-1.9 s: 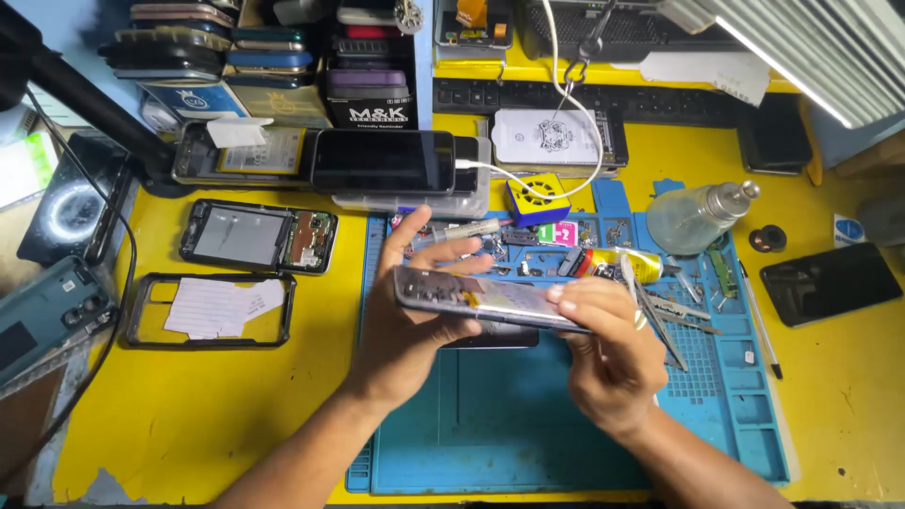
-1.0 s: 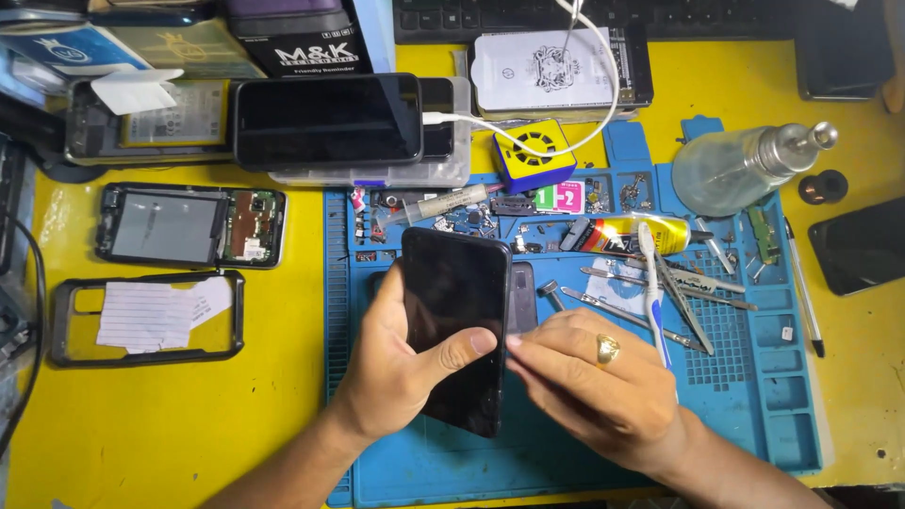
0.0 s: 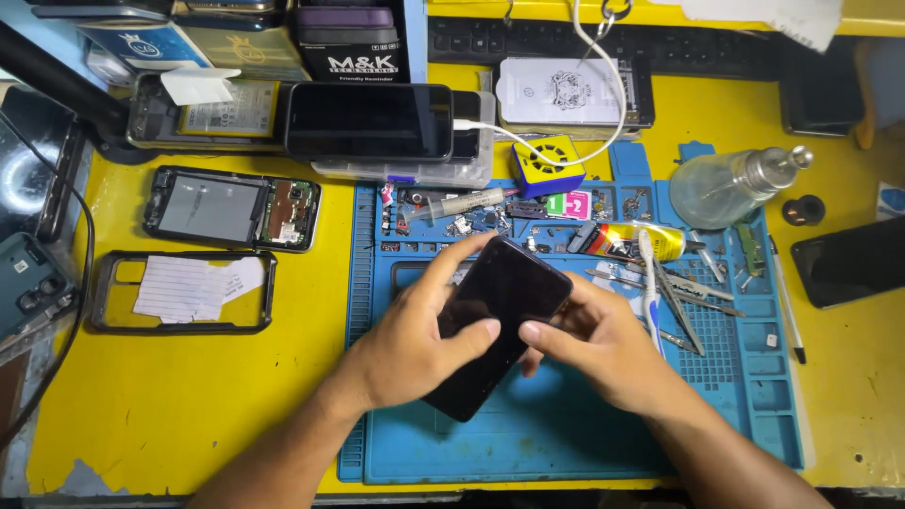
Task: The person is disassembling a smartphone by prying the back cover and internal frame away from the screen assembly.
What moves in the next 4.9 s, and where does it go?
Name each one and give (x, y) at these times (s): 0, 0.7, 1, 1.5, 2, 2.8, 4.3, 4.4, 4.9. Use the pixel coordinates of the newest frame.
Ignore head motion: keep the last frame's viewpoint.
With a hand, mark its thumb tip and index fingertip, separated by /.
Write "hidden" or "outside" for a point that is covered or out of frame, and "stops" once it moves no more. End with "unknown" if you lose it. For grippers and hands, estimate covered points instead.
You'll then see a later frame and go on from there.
dark smartphone without back cover: (495, 325) (467, 285) (414, 273) (420, 273) (390, 67) outside outside outside outside
SIM ejector pin on a key clip: (600, 31) (600, 31) (600, 31) (600, 31) (590, 21) (609, 95) (602, 93) (602, 95) (597, 89)
left hand: (494, 324)/(496, 235) (433, 251)/(479, 249) (388, 242)/(430, 232) (397, 233)/(413, 227) outside outside outside outside outside
right hand: (523, 336)/(518, 309) (475, 392)/(507, 323) (504, 353)/(491, 332) (557, 272)/(550, 263) (558, 68)/(577, 10) (589, 131)/(626, 104) (592, 122)/(622, 96) (593, 121)/(623, 95) (601, 115)/(635, 114)

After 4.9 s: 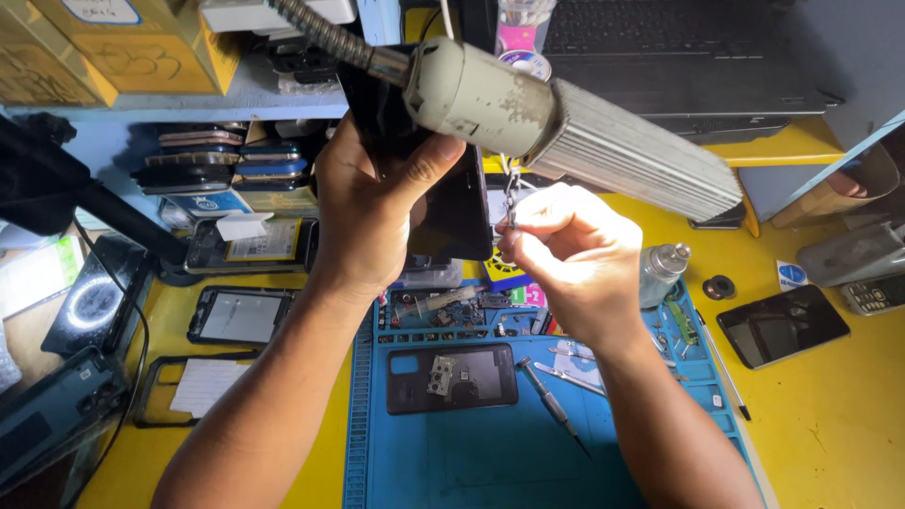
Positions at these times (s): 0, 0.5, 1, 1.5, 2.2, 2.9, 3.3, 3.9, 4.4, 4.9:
dark smartphone without back cover: (421, 163) (386, 322) (405, 343) (419, 347) (415, 350) (393, 340) (406, 350) stops
SIM ejector pin on a key clip: (511, 219) (505, 198) stops
silver precision screwdriver: (553, 403) (542, 395) (569, 377) stops
small black SIM tray: hidden hidden hidden hidden (473, 399) (467, 381) stops
left hand: (452, 144)/(418, 137) (409, 295)/(394, 281) (427, 331)/(409, 311) (431, 346)/(416, 324) (430, 342)/(415, 315) (408, 325)/(407, 309) (430, 349)/(421, 331) (432, 354)/(418, 340) (431, 354)/(416, 334) (426, 348)/(417, 327)
right hand: (504, 238)/(522, 236) (538, 409)/(533, 381) (459, 384)/(458, 379) (463, 395)/(472, 394) (489, 411)/(489, 403) (476, 391)/(476, 373) (463, 419)/(456, 409) (464, 418)/(459, 412) (464, 410)/(456, 403) (463, 408)/(459, 403)

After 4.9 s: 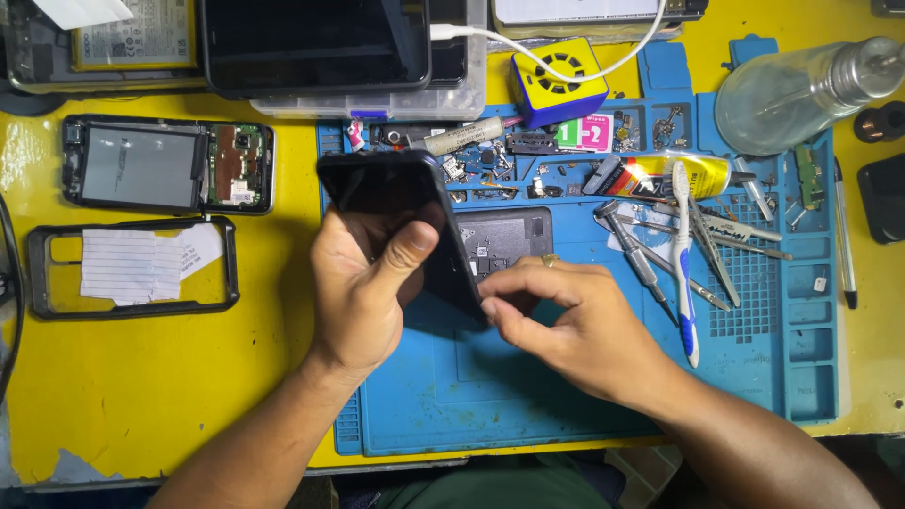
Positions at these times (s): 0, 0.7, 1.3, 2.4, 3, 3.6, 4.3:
dark smartphone without back cover: (407, 233) (568, 301) (535, 314) (541, 313) (544, 317) (550, 302) (596, 271)
left hand: (429, 229)/(414, 191) (515, 328)/(537, 290) (489, 318)/(498, 304) (484, 296)/(487, 287) (494, 289)/(496, 273) (499, 304)/(500, 272) (522, 338)/(547, 301)
right hand: (485, 308)/(479, 299) (629, 236)/(612, 178) (541, 283)/(556, 202) (537, 278)/(566, 197) (533, 272)/(561, 198) (554, 259)/(574, 175) (639, 198)/(667, 126)

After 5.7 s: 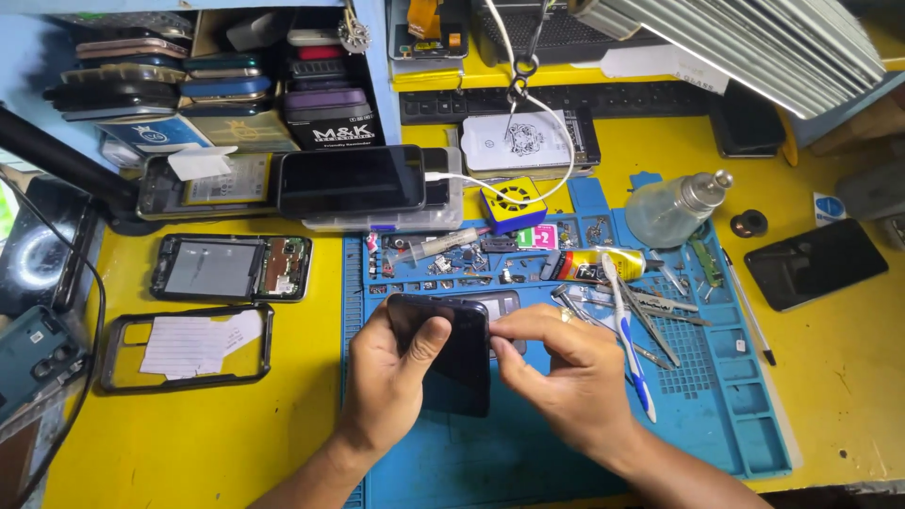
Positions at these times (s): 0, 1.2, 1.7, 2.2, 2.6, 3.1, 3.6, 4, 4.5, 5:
dark smartphone without back cover: (447, 353) (449, 348) (459, 357) (489, 378) (490, 392) (444, 401) (436, 405) (440, 417) (441, 419) (436, 431)
left hand: (441, 325)/(443, 317) (502, 379)/(441, 347) (493, 388)/(440, 343) (508, 410)/(462, 372) (512, 440)/(483, 385) (411, 406)/(410, 380) (426, 418)/(427, 391) (438, 431)/(439, 408) (435, 426)/(439, 399) (431, 444)/(434, 416)
right hand: (493, 343)/(491, 335) (510, 355)/(500, 340) (523, 370)/(505, 353) (518, 378)/(488, 348) (523, 381)/(510, 374) (542, 422)/(531, 396) (529, 424)/(519, 415) (531, 439)/(536, 432) (538, 436)/(505, 421) (532, 448)/(499, 431)

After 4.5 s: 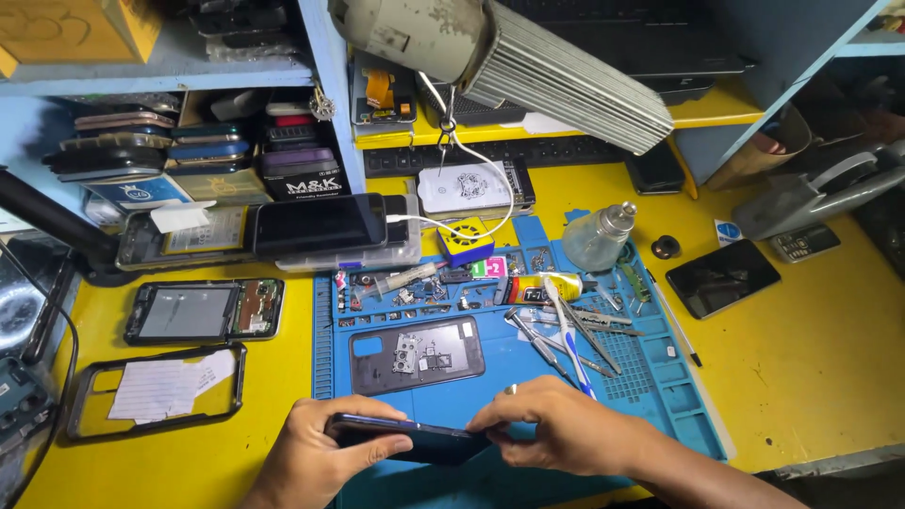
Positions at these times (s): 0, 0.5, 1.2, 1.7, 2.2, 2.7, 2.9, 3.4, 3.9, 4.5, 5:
dark smartphone without back cover: (410, 438) (406, 450) (403, 447) (408, 445) (402, 440) (374, 413) (374, 404) (368, 365) (383, 365) (382, 382) (386, 388)
left hand: (405, 446)/(408, 422) (402, 462)/(404, 436) (400, 458)/(402, 432) (406, 459)/(404, 432) (403, 449)/(400, 424) (359, 408)/(350, 388) (351, 399)/(342, 383) (342, 365)/(335, 345) (364, 358)/(356, 337) (368, 375)/(367, 360) (377, 388)/(371, 369)
right hand: (498, 446)/(468, 432) (494, 457)/(463, 442) (491, 449)/(457, 438) (490, 447)/(455, 436) (485, 440)/(452, 429) (477, 401)/(443, 381) (471, 383)/(440, 366) (467, 355)/(438, 323) (484, 355)/(458, 338) (470, 388)/(457, 379) (470, 400)/(457, 394)

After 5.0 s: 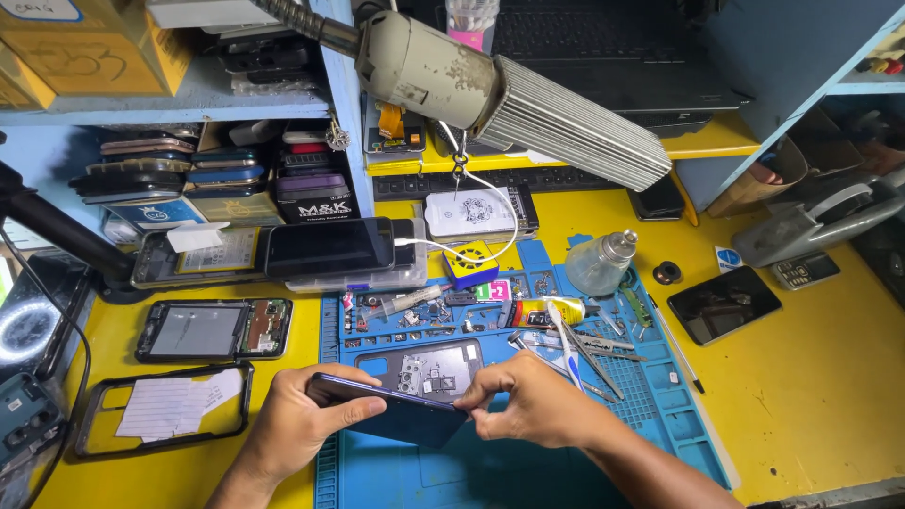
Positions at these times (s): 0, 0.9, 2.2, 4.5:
dark smartphone without back cover: (390, 407) (394, 406) (408, 416) (430, 390)
left hand: (382, 407)/(376, 388) (388, 416)/(390, 389) (427, 430)/(422, 405) (427, 407)/(423, 378)
right hand: (473, 421)/(461, 414) (474, 411)/(452, 404) (446, 414)/(465, 411) outside

